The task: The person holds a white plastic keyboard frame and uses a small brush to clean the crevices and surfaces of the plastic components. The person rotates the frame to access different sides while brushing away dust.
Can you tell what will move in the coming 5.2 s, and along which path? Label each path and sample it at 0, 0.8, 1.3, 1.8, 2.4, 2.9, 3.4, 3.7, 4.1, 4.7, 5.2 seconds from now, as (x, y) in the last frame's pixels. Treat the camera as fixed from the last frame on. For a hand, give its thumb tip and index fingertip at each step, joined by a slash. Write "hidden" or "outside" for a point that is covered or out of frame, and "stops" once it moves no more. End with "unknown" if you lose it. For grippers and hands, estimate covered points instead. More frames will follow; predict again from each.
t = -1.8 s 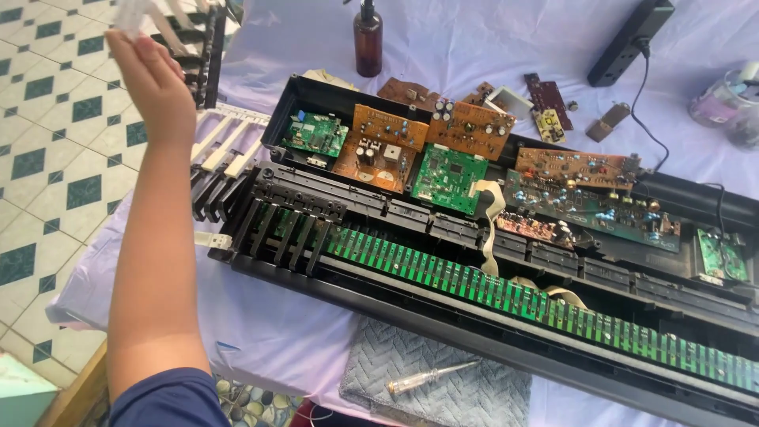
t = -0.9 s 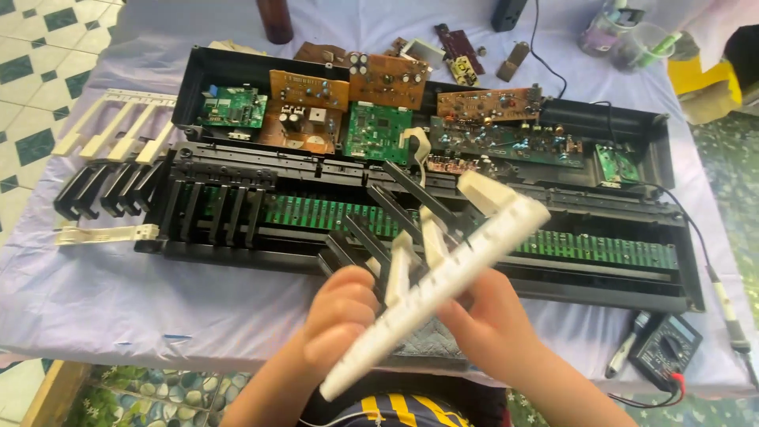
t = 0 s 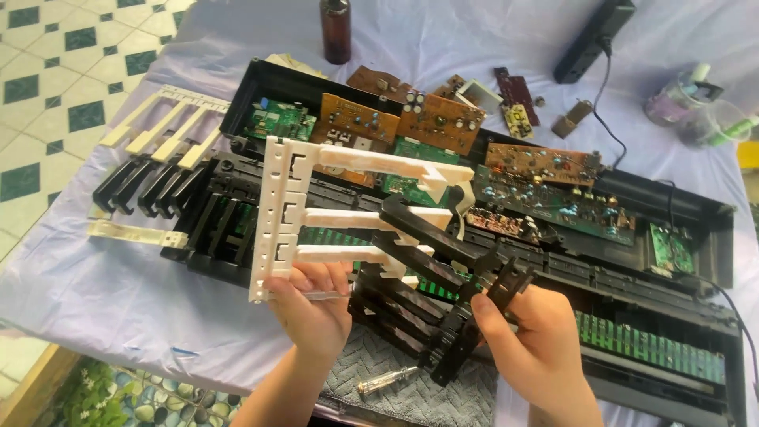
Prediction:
white plastic key frame: (338, 219) (364, 217) (359, 220) (219, 320) (202, 361) (240, 343) (399, 351) (445, 361) (343, 291) (332, 311) (370, 316)
black plastic key frame: (439, 291) (484, 312) (513, 269) (374, 264) (175, 138) stops
clear-handled tester screwdriver: (394, 378) (394, 378) (394, 378) (394, 378) (394, 378) (394, 378) (394, 378) (394, 378) (394, 378) (393, 395) (509, 411)
left hand: (273, 286)/(313, 293) (302, 265)/(335, 275) (293, 266)/(333, 277) (121, 340)/(167, 356) (126, 347)/(170, 357) (151, 338)/(188, 363) (301, 329)/(368, 316) (404, 378)/(437, 340) (295, 298)/(337, 267) (294, 299)/(318, 278) (332, 311)/(347, 278)
right hand: (480, 298)/(504, 339) (533, 303)/(546, 333) (564, 294)/(586, 330) (404, 280)/(412, 264) (174, 169)/(139, 155) (263, 294)/(254, 279) (491, 398)/(459, 353) (526, 395)/(495, 355) (481, 396)/(464, 363) (455, 379)/(439, 373) (556, 417)/(554, 396)

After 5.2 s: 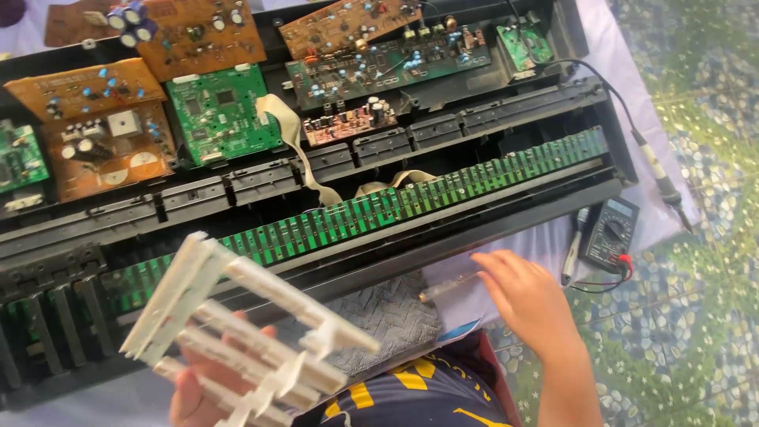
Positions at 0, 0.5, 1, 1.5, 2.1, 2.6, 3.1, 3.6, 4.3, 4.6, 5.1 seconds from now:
white plastic key frame: (243, 332) (309, 335) (305, 377) (312, 335) (317, 296) (313, 291) (308, 295) (307, 297) (303, 300) (304, 298) (311, 296)
small black-handled brush: (574, 247) (574, 247) (574, 247) (574, 247) (574, 247) (574, 247) (574, 247) (544, 246) (469, 323) (399, 360) (403, 363)
left hand: (181, 371)/(189, 312) (265, 360)/(259, 292) (230, 371)/(235, 294) (228, 355)/(226, 293) (251, 329)/(259, 290) (234, 331)/(262, 280) (226, 335)/(266, 280) (227, 334)/(265, 281) (244, 334)/(270, 300) (249, 326)/(274, 311) (260, 326)/(279, 298)
right hand: (482, 279)/(473, 261) (434, 349)/(390, 339) (388, 373)/(389, 371) (404, 320)/(391, 340) (541, 256)/(542, 245) (551, 257)/(564, 235) (562, 280)/(551, 259) (532, 282)/(533, 268) (515, 353)/(521, 343) (402, 396)/(387, 389) (423, 392)/(407, 385)

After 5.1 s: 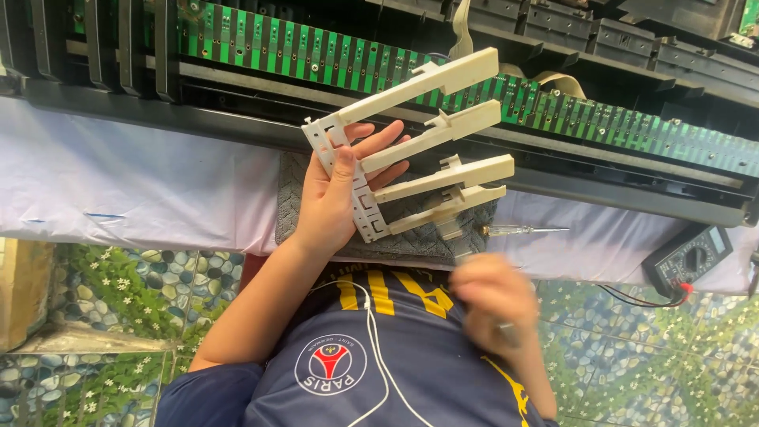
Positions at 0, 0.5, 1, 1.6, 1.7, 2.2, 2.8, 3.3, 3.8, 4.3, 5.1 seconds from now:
white plastic key frame: (409, 148) (411, 148) (410, 156) (415, 173) (413, 171) (410, 171) (407, 174) (409, 168) (415, 168) (413, 166) (422, 165)
small black-handled brush: (468, 267) (424, 301) (411, 270) (383, 241) (373, 257) (356, 203) (407, 159) (444, 174) (532, 172) (434, 184) (507, 206)
left hand: (344, 150)/(370, 133) (342, 149)/(368, 125) (338, 148)/(373, 125) (318, 141)/(365, 106) (316, 142)/(362, 102) (317, 153)/(349, 99) (318, 160)/(355, 114) (321, 159)/(354, 105) (323, 159)/(356, 108) (320, 156)/(354, 108) (334, 156)/(374, 127)
right hand: (483, 302)/(464, 288) (453, 314)/(434, 312) (424, 315)/(410, 304) (391, 320)/(390, 297) (383, 337)/(383, 313) (366, 298)/(363, 272) (513, 167)/(446, 197) (457, 231)/(428, 222) (598, 249)/(535, 227) (501, 263)/(436, 239) (554, 291)/(505, 256)

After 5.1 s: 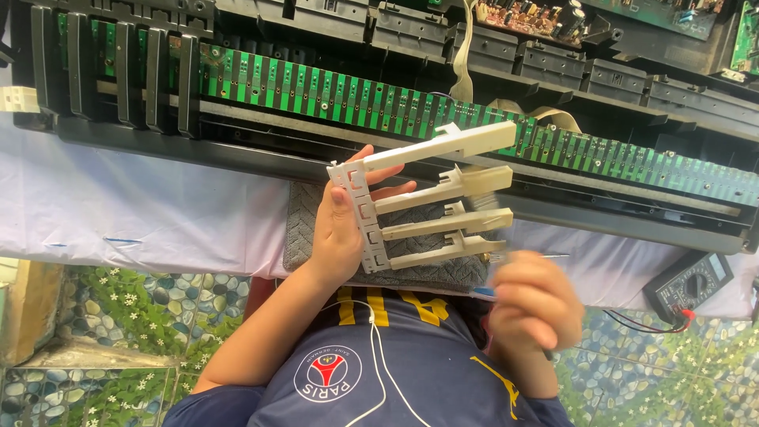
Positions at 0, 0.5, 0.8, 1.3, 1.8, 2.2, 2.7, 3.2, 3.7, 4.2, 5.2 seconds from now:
white plastic key frame: (421, 199) (414, 198) (415, 195) (415, 197) (413, 196) (411, 194) (403, 182) (399, 185) (402, 184) stops
small black-handled brush: (500, 243) (443, 244) (409, 250) (396, 265) (404, 271) (422, 276) (402, 286) (397, 288) (399, 283) (415, 275) (566, 245)
left hand: (339, 192)/(377, 163) (324, 188)/(363, 145) (326, 186)/(366, 146) (331, 186)/(365, 145) (328, 186)/(363, 143) (322, 187)/(360, 143) (318, 186)/(353, 145) (313, 190)/(346, 146) (310, 185)/(344, 149) (310, 185)/(344, 151) (318, 189)/(343, 144)
right hand: (546, 325)/(501, 287) (452, 355)/(414, 300) (425, 353)/(389, 308) (418, 351)/(394, 314) (444, 342)/(418, 322) (482, 330)/(442, 325) (438, 367)/(406, 334) (429, 365)/(406, 339) (426, 363)/(409, 341) (479, 332)/(446, 328) (574, 332)/(533, 300)

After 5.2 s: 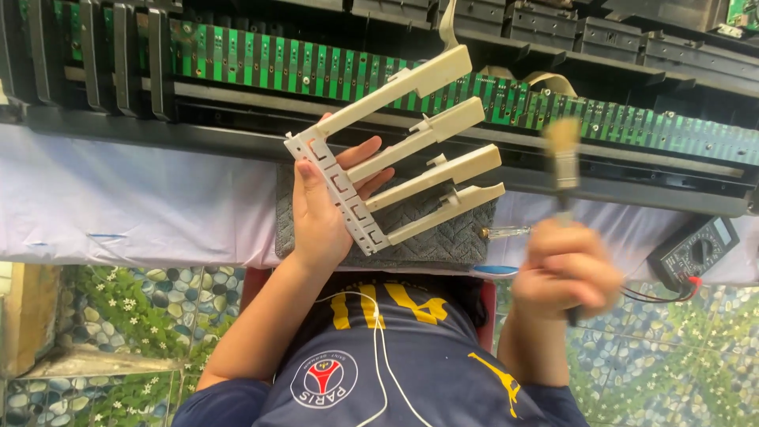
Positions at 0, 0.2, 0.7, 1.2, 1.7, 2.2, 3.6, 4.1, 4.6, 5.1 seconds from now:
white plastic key frame: (395, 154) (394, 150) (395, 149) (391, 145) (398, 157) (393, 156) (401, 178) (408, 181) (412, 185) (405, 180)
small black-handled brush: (566, 208) (401, 287) (456, 294) (415, 284) (435, 247) (368, 209) (449, 325) (396, 261) (401, 323) (392, 295)
left hand: (302, 164)/(327, 119) (299, 162)/(325, 118) (299, 161)/(324, 117) (301, 162)/(321, 116) (303, 162)/(335, 120) (292, 163)/(333, 125) (300, 172)/(336, 131) (310, 177)/(346, 134) (314, 177)/(356, 138) (308, 170)/(354, 137)
right hand: (579, 296)/(535, 269) (443, 349)/(416, 323) (522, 349)/(473, 329) (456, 340)/(421, 328) (480, 341)/(433, 317) (395, 329)/(369, 243) (455, 397)/(442, 344) (385, 331)/(393, 312) (392, 394)/(389, 350) (379, 372)/(394, 337)

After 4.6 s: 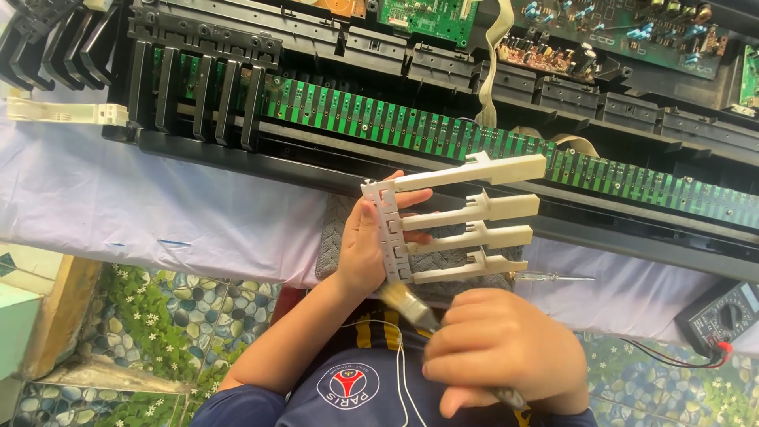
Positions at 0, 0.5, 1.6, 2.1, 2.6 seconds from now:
small black-handled brush: (441, 334) (432, 311) (465, 325) (474, 320) (538, 288)
right hand: (433, 394)/(428, 360) (419, 377)/(430, 352) (492, 359)/(456, 348) (501, 361)/(476, 343) (516, 350)/(496, 329)

